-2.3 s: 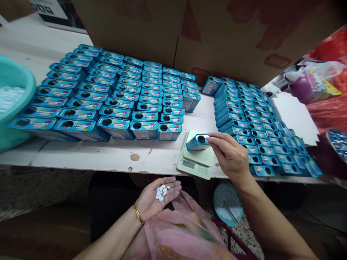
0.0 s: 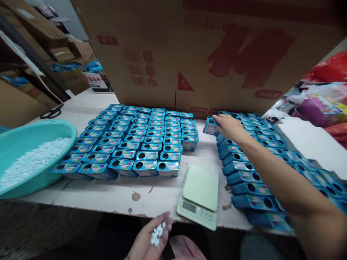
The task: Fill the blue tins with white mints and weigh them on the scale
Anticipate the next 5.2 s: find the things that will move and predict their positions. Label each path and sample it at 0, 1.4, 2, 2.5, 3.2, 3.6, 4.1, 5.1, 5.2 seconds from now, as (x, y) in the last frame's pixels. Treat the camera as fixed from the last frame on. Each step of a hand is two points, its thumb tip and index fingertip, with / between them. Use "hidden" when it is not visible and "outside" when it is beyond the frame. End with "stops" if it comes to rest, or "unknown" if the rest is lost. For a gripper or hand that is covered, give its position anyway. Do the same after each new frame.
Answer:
blue mint tin: (211, 126) (205, 181) stops
handful of white mints: (158, 234) (164, 259) (168, 242) (170, 239) (168, 238) (170, 243) (175, 216) (171, 240) (172, 241)
left hand: (164, 219)/(168, 213) (175, 234)/(176, 239) (176, 226)/(181, 228) (176, 225)/(183, 227) (171, 220)/(181, 219) (174, 224)/(181, 224) (177, 204)/(187, 200) (174, 224)/(186, 223) (174, 223)/(186, 222)
right hand: (217, 127)/(214, 117) outside/(166, 254) (178, 254)/(170, 238) (211, 189)/(205, 180) (181, 238)/(172, 224) (181, 251)/(176, 238) (198, 205)/(191, 196) (217, 204)/(209, 193) (215, 197)/(206, 188)

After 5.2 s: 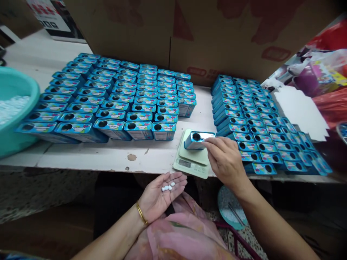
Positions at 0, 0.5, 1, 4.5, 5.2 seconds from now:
left hand: (170, 175)/(180, 174) (168, 170)/(182, 169) (172, 159)/(185, 160) (148, 171)/(150, 168) (165, 154)/(169, 151)
right hand: (210, 150)/(202, 143) (172, 196)/(164, 184) (180, 181)/(171, 177) (147, 196)/(136, 187) (174, 161)/(170, 158)

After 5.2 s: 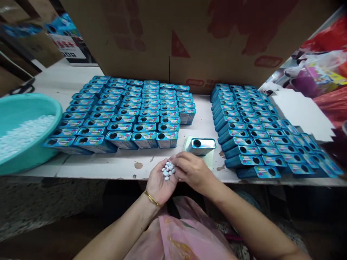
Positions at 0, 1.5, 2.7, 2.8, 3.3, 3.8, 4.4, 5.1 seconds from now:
handful of white mints: (168, 170) (162, 185) (175, 182) (175, 178) (172, 185) (167, 198) (171, 205) (175, 201)
left hand: (169, 161)/(172, 158) (166, 176)/(169, 172) (177, 169)/(181, 167) (178, 166)/(185, 163) (175, 172)/(183, 168) (171, 184)/(179, 181) (177, 191)/(181, 195) (180, 188)/(189, 190)
right hand: (177, 167)/(173, 164) (192, 171)/(183, 165) (187, 175)/(181, 169) (198, 158)/(191, 153) (202, 142)/(197, 142) (210, 177)/(204, 174) (183, 212)/(173, 212) (212, 151)/(205, 147)

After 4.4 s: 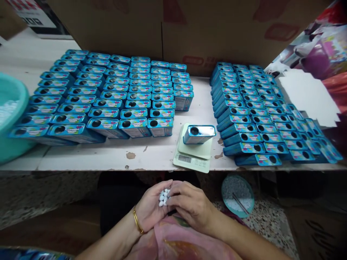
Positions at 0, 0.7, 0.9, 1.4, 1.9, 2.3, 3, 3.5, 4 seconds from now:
handful of white mints: (164, 197) (169, 193) (166, 188) (167, 190) (166, 177) (164, 180) (165, 193) (167, 196) (167, 191)
left hand: (171, 183)/(176, 186) (175, 179)/(184, 180) (169, 174)/(179, 173) (172, 174)/(182, 171) (169, 162)/(179, 160) (168, 167)/(178, 165) (169, 173)/(181, 170) stops
right hand: (177, 206)/(167, 206) (211, 139)/(202, 135) (200, 154)/(191, 147) (176, 195)/(167, 189) (199, 141)/(190, 136) (209, 133)/(200, 129) (174, 196)/(162, 184) (177, 196)/(169, 193) (202, 133)/(193, 129)

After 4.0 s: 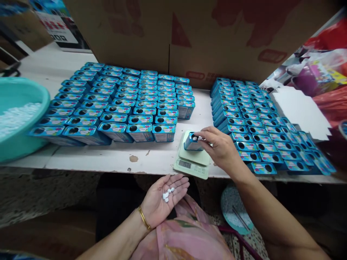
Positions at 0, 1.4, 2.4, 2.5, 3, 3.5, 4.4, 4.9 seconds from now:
blue mint tin: (195, 142) (195, 142) (195, 142) (195, 142) (195, 142) (199, 140) (186, 115) (186, 115)
blue mint tin: (262, 169) (262, 169) (262, 169) (262, 169) (262, 169) (262, 169) (262, 169) (250, 169)
handful of white mints: (168, 194) (169, 190) (166, 186) (167, 186) (168, 181) (154, 188) (147, 185) (162, 177)
left hand: (171, 177)/(182, 176) (174, 182)/(178, 176) (170, 172)/(178, 168) (170, 173)/(179, 168) (170, 168)/(179, 165) (156, 179)/(161, 174) (151, 178)/(155, 172) (166, 169)/(170, 165)
right hand: (202, 139)/(194, 135) (231, 138)/(227, 133) (178, 188)/(171, 181) (175, 191)/(168, 185) (205, 142)/(197, 136) (206, 149)/(207, 127) (205, 118)/(201, 112) (244, 161)/(246, 157)

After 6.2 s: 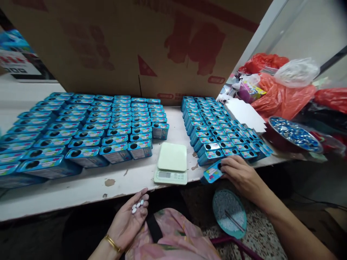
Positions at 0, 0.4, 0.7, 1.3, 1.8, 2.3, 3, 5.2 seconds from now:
blue mint tin: (213, 173) (172, 155) (174, 152) stops
left hand: (143, 197)/(146, 190) (140, 199)/(143, 192) (139, 199)/(143, 192) (150, 193)/(160, 193) (149, 196)/(160, 195) (146, 163)/(160, 159) (165, 193)/(164, 193) unknown
right hand: (223, 174)/(221, 174) (180, 148)/(177, 152) (187, 140)/(177, 137) (152, 225)/(143, 212) (161, 219)/(158, 215) (175, 145)/(171, 144) (188, 159)/(183, 156) (189, 206)/(184, 206)

